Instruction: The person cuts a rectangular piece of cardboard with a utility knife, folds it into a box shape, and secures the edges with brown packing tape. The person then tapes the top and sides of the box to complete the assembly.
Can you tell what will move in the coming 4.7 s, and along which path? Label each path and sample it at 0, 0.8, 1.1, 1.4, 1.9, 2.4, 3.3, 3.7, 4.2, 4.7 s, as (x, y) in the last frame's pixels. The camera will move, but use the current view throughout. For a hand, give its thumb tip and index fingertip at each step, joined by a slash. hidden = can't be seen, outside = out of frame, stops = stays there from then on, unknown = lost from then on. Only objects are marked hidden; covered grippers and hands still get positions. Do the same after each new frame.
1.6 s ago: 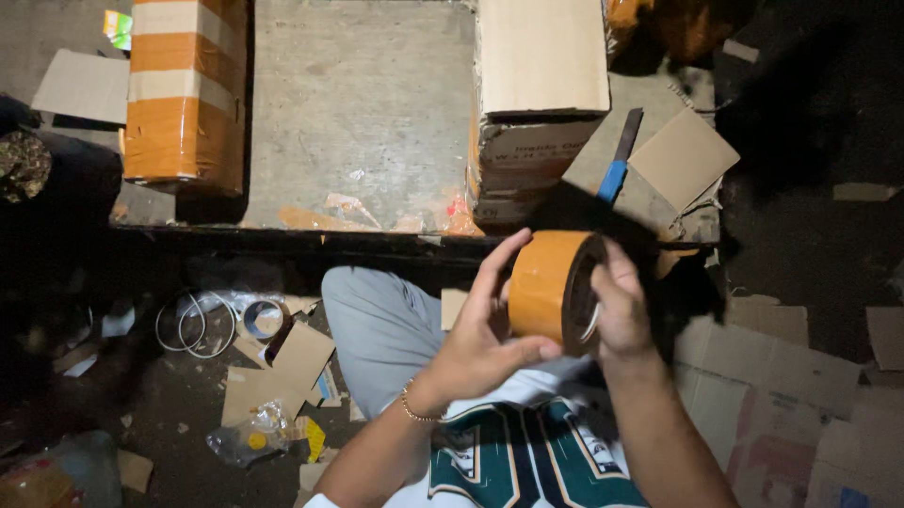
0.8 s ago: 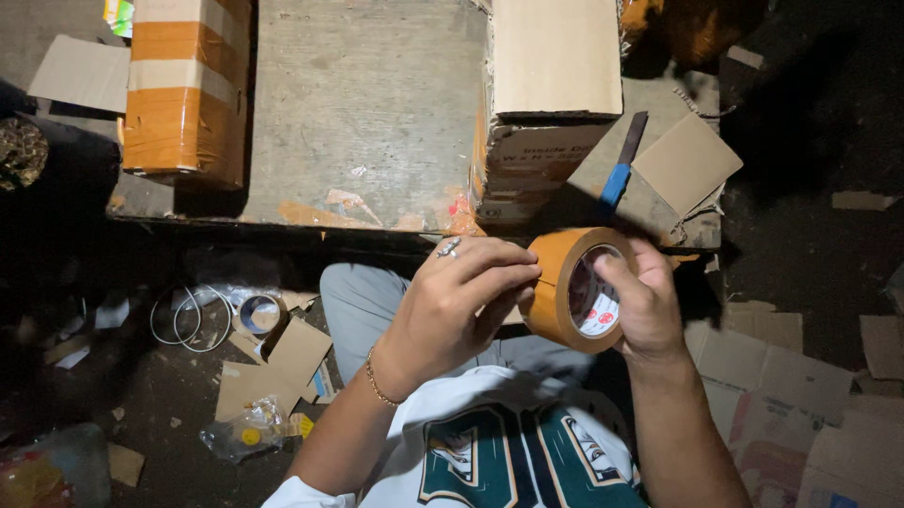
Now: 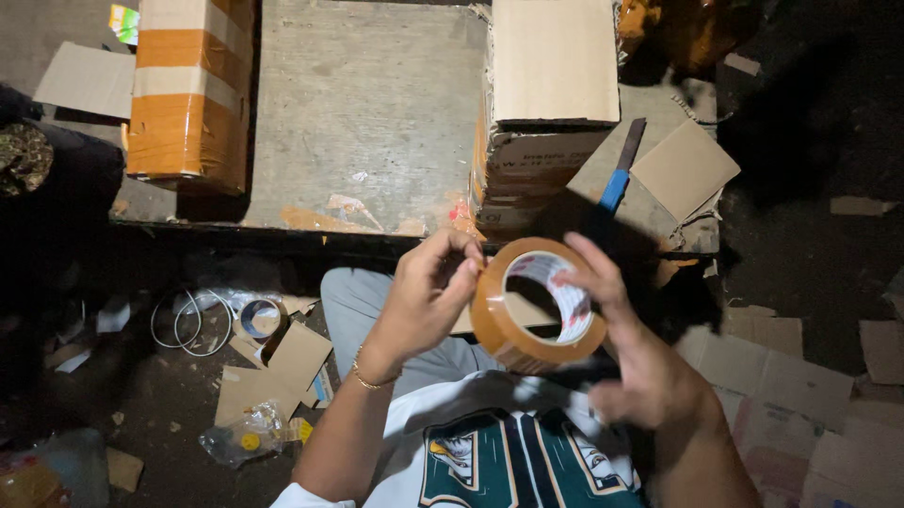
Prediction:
roll of brown packing tape: (538, 305) (565, 317) (647, 271) (783, 155) outside (696, 11) outside (690, 5) (686, 6) (753, 32)
tall taped cardboard box: (548, 124) (548, 124) (548, 124) (548, 124) (548, 124) (548, 124) (548, 124) (548, 124) (549, 147) (561, 130)
left hand: (479, 265)/(478, 261) (484, 267)/(497, 270) (469, 234)/(468, 241) (460, 154)/(458, 174) (499, 31)/(478, 75) (513, 57)/(530, 98) (512, 60)/(463, 31) (592, 170)/outside (601, 164)/outside (590, 161)/outside
right hand: (596, 387)/(576, 266) (632, 377)/(600, 317) (719, 226)/(713, 245) (801, 101)/(811, 121) outside outside outside outside outside outside/(720, 6)

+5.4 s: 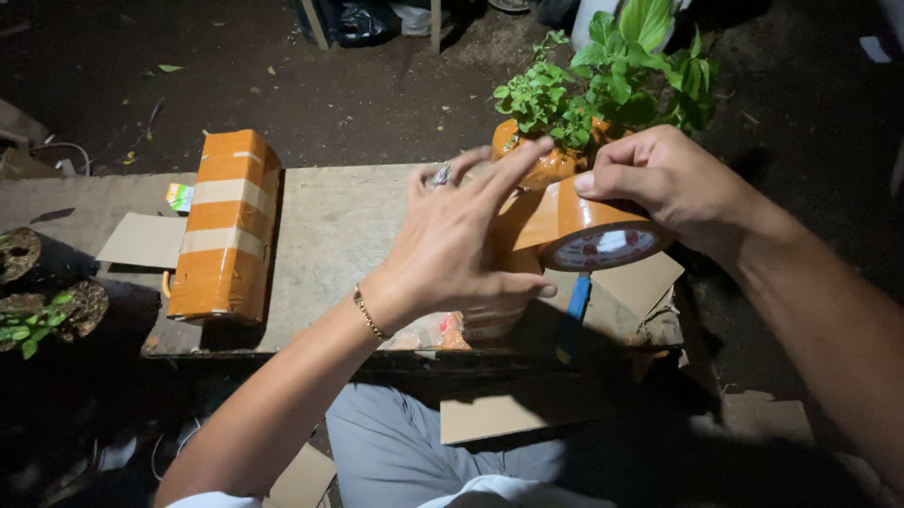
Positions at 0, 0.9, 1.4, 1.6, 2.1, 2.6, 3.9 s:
roll of brown packing tape: (599, 226) (604, 244) (584, 280) (550, 313) (512, 316) (511, 329) (507, 338)
tall taped cardboard box: (508, 268) (516, 256) (511, 264) (510, 253) (508, 242) (515, 251) (509, 236)
left hand: (552, 296)/(537, 130) (545, 279)/(526, 147) (538, 286)/(561, 181) (511, 276)/(560, 192) (535, 166)/(526, 112) (581, 208)/(516, 129) (513, 257)/(466, 226)
right hand: (581, 181)/(601, 209) (589, 203)/(604, 226) (595, 246)/(585, 262) (581, 296)/(561, 297) (522, 323)/(523, 295) (503, 366)/(500, 348) (561, 320)/(553, 320)

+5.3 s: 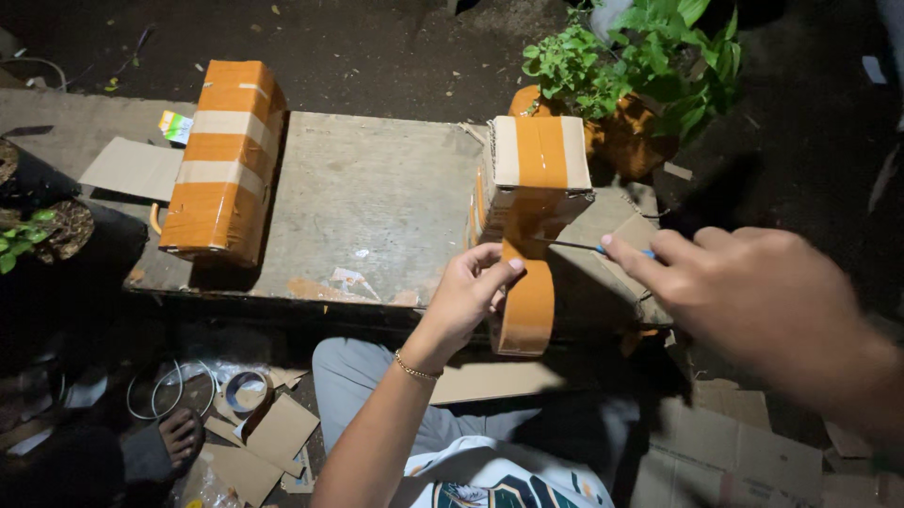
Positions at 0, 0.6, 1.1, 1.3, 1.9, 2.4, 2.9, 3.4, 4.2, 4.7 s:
roll of brown packing tape: (524, 310) (480, 325) (435, 313) (408, 318) (470, 297) (519, 348) (529, 308) (597, 88) (607, 110) (600, 109)
blue utility knife: (621, 253) (614, 291) (632, 301) (642, 307) (642, 307) (642, 307) (642, 307) (642, 307) hidden hidden
left hand: (517, 263)/(524, 261) (501, 283)/(509, 289) (435, 267)/(455, 265) (404, 269)/(427, 270) (447, 292)/(437, 259) (472, 305)/(472, 305) (468, 274)/(477, 281) (474, 120)/(476, 136) (502, 151)/(491, 169) (492, 137)/(468, 52)
right hand: (690, 271)/(612, 237) (620, 314)/(616, 293) (490, 170)/(507, 143) (465, 161)/(483, 127) (467, 345)/(502, 287) (535, 407)/(554, 327) (557, 309)/(566, 312) (549, 36)/(582, 59) (587, 35)/(588, 64) (577, 31)/(584, 59)

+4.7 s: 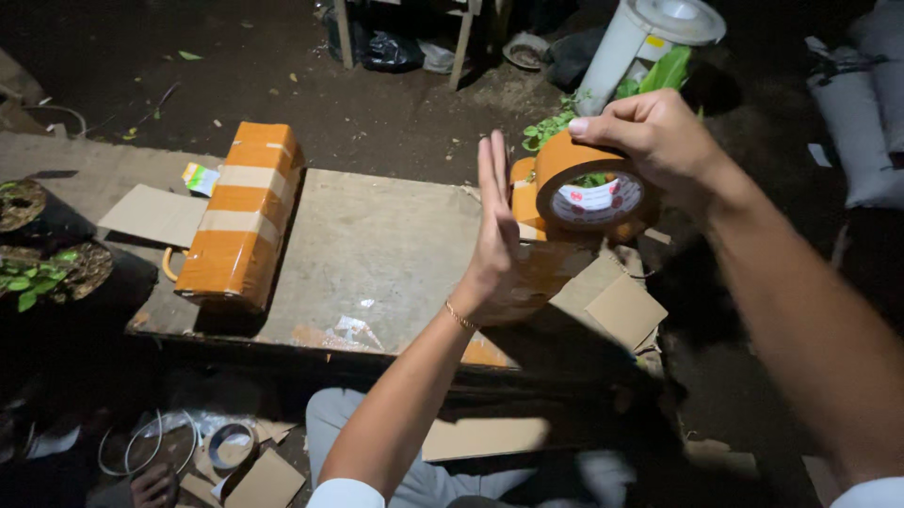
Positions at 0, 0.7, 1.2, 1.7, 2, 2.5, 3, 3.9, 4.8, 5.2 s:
roll of brown packing tape: (595, 186) (646, 198) (648, 254) (605, 269) (555, 290) (535, 297) (550, 309) (572, 316) (538, 331) (529, 326)
tall taped cardboard box: (544, 247) (541, 252) (548, 257) (537, 248) (527, 247) (523, 245) (538, 252) (539, 248) (539, 250) (529, 256)
left hand: (508, 208)/(485, 136) (549, 237)/(525, 190) (563, 243)/(540, 194) (538, 215)/(548, 175) (547, 213)/(576, 185) (593, 190)/(553, 165) (594, 181)/(596, 150) (532, 257)/(594, 220) (538, 262)/(594, 261) (587, 191)/(564, 127)
right hand: (578, 126)/(583, 147) (630, 149)/(623, 166) (641, 216)/(641, 230) (617, 235)/(611, 254) (572, 280)/(554, 265) (529, 301)/(536, 272) (535, 327)/(548, 291) (587, 321)/(569, 299) (537, 334)/(536, 323) (527, 335)/(518, 322)

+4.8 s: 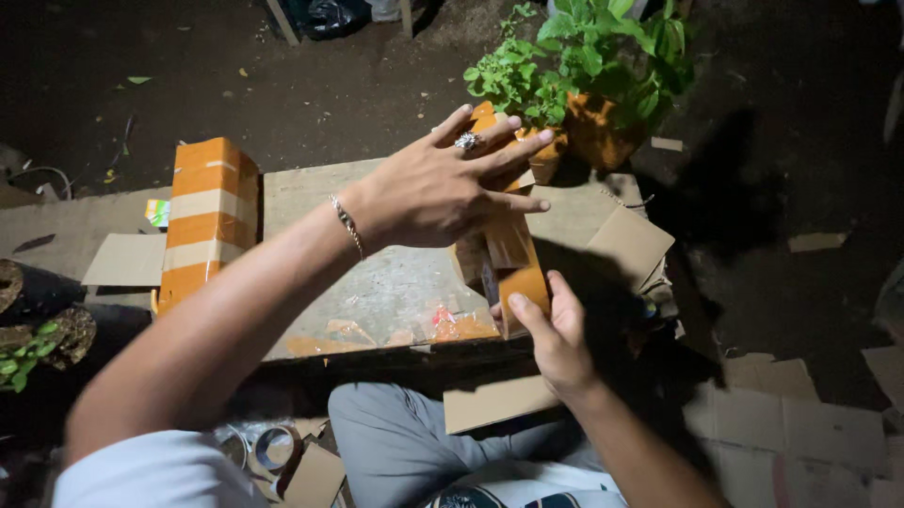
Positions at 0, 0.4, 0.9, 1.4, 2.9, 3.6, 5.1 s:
roll of brown packing tape: (518, 294) (514, 287) (504, 288) (504, 313) (521, 309) (490, 323) (407, 391)
tall taped cardboard box: (490, 212) (486, 217) (486, 201) (489, 197) (479, 190) (479, 190) (484, 184)
blue utility knife: hidden hidden hidden (641, 298) (669, 218) (674, 206) hidden
left hand: (493, 225)/(554, 210) (527, 132)/(491, 57) (565, 173)/(492, 108) (570, 219)/(529, 136) (503, 273)/(512, 274) (488, 278)/(502, 283) (388, 354)/(406, 358)
right hand: (515, 298)/(515, 286) (512, 297)/(500, 285) (499, 320)/(501, 302) (520, 307)/(518, 307) (615, 245)/(575, 233) (641, 251)/(599, 232) (472, 202)/(517, 151)

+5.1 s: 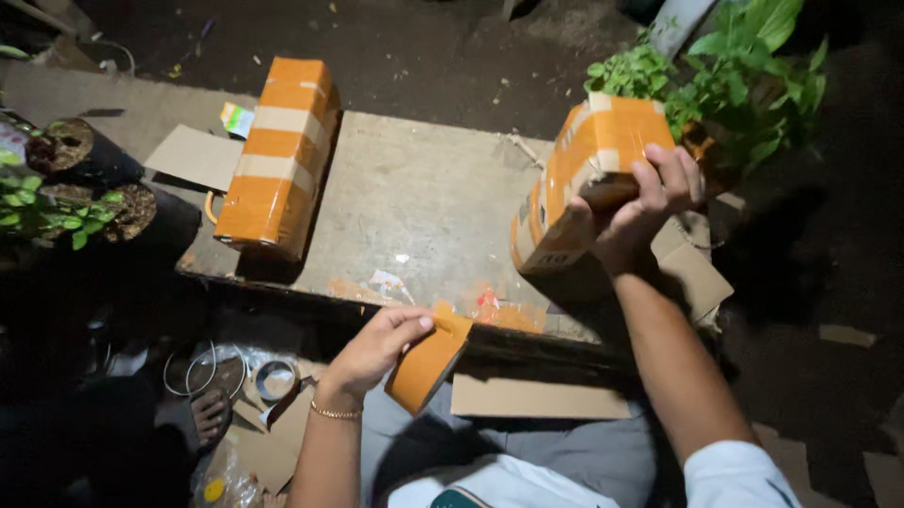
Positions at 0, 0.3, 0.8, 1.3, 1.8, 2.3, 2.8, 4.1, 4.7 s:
roll of brown packing tape: (427, 363) (422, 370) (409, 343) (479, 312) (474, 296) (469, 276) (474, 274) (384, 250) (416, 275)
tall taped cardboard box: (593, 181) (624, 180) (596, 270) (558, 302) (525, 268) (492, 231) (549, 236) (499, 315) (509, 343)
left hand: (430, 320)/(444, 330) (425, 336)/(438, 342) (394, 313)/(410, 310) (487, 333)/(509, 316) (464, 293)/(517, 281) (456, 260)/(488, 247) (523, 299)/(483, 250) (371, 275)/(405, 235) (463, 323)/(424, 265)
right hand: (569, 195)/(639, 157) (601, 182)/(724, 176) (682, 221)/(656, 198) (594, 220)/(609, 191) (528, 252)/(555, 195) (529, 250)/(522, 210) (637, 289)/(568, 267) (555, 417)/(576, 299) (568, 369)/(572, 290)

